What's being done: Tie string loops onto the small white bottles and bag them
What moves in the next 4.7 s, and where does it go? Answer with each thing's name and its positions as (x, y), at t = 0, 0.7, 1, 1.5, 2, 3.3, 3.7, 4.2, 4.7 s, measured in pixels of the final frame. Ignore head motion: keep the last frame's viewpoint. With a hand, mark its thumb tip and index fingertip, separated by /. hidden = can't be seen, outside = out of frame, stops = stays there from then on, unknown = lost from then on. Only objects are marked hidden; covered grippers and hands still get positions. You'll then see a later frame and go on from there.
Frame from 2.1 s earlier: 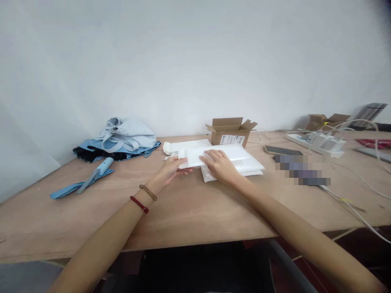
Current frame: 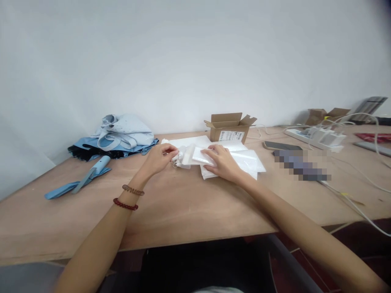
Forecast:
small white bottle with string loop: hidden hidden hidden hidden hidden hidden hidden (176, 157) (172, 150)
left hand: (180, 152)/(179, 155) (182, 157)/(183, 158) (177, 151)/(179, 147) (171, 153)/(169, 156) (175, 149)/(174, 150) (176, 159)/(175, 160) (174, 157)/(174, 159) (176, 159)/(173, 160) (172, 149)/(171, 150)
right hand: (206, 165)/(202, 152) (205, 166)/(201, 154) (205, 164)/(202, 152) (206, 163)/(203, 151) (205, 165)/(204, 152) (210, 155)/(210, 143) (208, 158)/(207, 147) (208, 159)/(207, 148) (206, 164)/(203, 152)

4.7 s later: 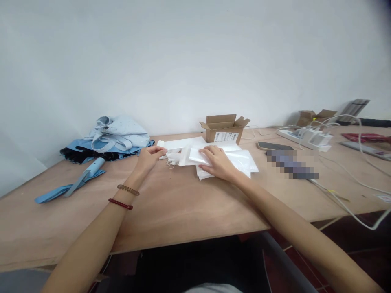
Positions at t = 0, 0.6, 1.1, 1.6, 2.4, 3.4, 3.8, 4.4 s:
white bubble mailer: (216, 158) (213, 162) (211, 163) (207, 158) (200, 158) (210, 154) (213, 138) (217, 148)
small white bottle with string loop: (167, 151) (185, 163) hidden hidden hidden hidden hidden hidden
left hand: (167, 151)/(166, 152) (185, 163)/(188, 161) (185, 165)/(185, 164) (185, 163)/(183, 159) (186, 162)/(184, 158) (187, 162)/(192, 159) (194, 146)/(192, 149) (199, 148)/(194, 148)
right hand: (201, 165)/(198, 153) (199, 169)/(194, 155) (200, 168)/(192, 157) (200, 163)/(189, 158) (195, 166)/(186, 160) (198, 157)/(193, 154) (225, 143)/(214, 134) (222, 144)/(217, 140)

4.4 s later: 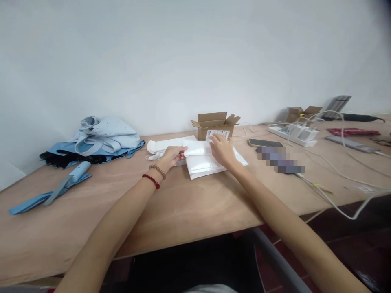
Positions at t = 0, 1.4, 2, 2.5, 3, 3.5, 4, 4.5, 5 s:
white bubble mailer: (172, 144) (172, 144) (172, 142) (169, 135) (176, 134) (185, 143) (195, 153) (198, 162) (203, 152)
left hand: (190, 147)/(185, 148) (170, 146)/(171, 145) (171, 147)/(173, 148) (167, 133)/(167, 134) (172, 135)/(173, 140) (179, 147)/(177, 148) (174, 160)/(176, 154) (180, 161)/(180, 163) (148, 155)/(149, 157)
right hand: (212, 143)/(208, 139) (205, 152)/(200, 148) (206, 151)/(201, 148) (206, 152)/(203, 142) (203, 151)/(197, 136) (207, 149)/(199, 143) (192, 167)/(186, 147) (188, 176)/(183, 148) (196, 158)/(194, 145)

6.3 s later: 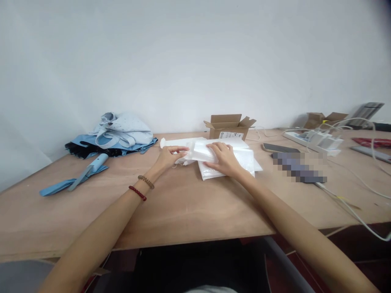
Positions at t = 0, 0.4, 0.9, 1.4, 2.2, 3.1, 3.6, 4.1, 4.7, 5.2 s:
left hand: (186, 152)/(186, 148) (173, 159)/(170, 158) (172, 154)/(171, 157) (172, 152)/(172, 154) (185, 156)/(188, 156) (196, 160)/(195, 169) (194, 156)/(191, 162) (193, 160)/(196, 152) (189, 148)/(188, 152) (167, 143)/(164, 142)
right hand: (206, 161)/(206, 147) (207, 158)/(208, 146) (207, 159)/(208, 146) (206, 160)/(206, 147) (203, 165)/(202, 152) (212, 159)/(208, 146) (212, 156)/(200, 149) (209, 155)/(203, 155) (215, 150)/(216, 151) (216, 150)/(217, 153)

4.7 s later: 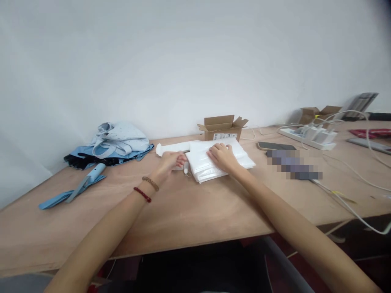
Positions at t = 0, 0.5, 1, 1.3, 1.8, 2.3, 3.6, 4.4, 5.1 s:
white bubble mailer: (179, 147) (178, 147) (167, 144) (158, 141) (168, 130) (201, 149) (218, 158) (218, 158) (212, 159)
left hand: (183, 153)/(183, 157) (162, 149)/(159, 148) unknown
right hand: (208, 153)/(210, 154) (210, 153)/(211, 155) (209, 153)/(210, 153) (202, 155)/(203, 149) (197, 162)/(195, 148) (189, 178)/(182, 171) (203, 160)/(200, 147) (203, 160)/(200, 147) (197, 165)/(194, 151)

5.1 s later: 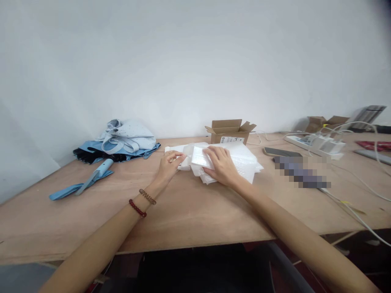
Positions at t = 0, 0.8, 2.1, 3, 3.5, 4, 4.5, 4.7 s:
white bubble mailer: (221, 161) (227, 160) (222, 165) (214, 161) (216, 156) (218, 153) (217, 150) (220, 146)
small white bottle with string loop: hidden (176, 162) (188, 165) hidden hidden hidden hidden hidden
left hand: (185, 156)/(185, 157) (172, 163)/(174, 163) (188, 165)/(192, 169) (186, 157)/(185, 166) (184, 155)/(185, 161) (192, 159)/(194, 157) (197, 153)/(194, 151) (196, 146)/(195, 145)
right hand: (205, 166)/(203, 152) (211, 161)/(210, 147) (205, 170)/(201, 159) (208, 165)/(197, 158) (210, 163)/(199, 156) (212, 159)/(201, 153) (225, 151)/(219, 145) (225, 154)/(216, 152)

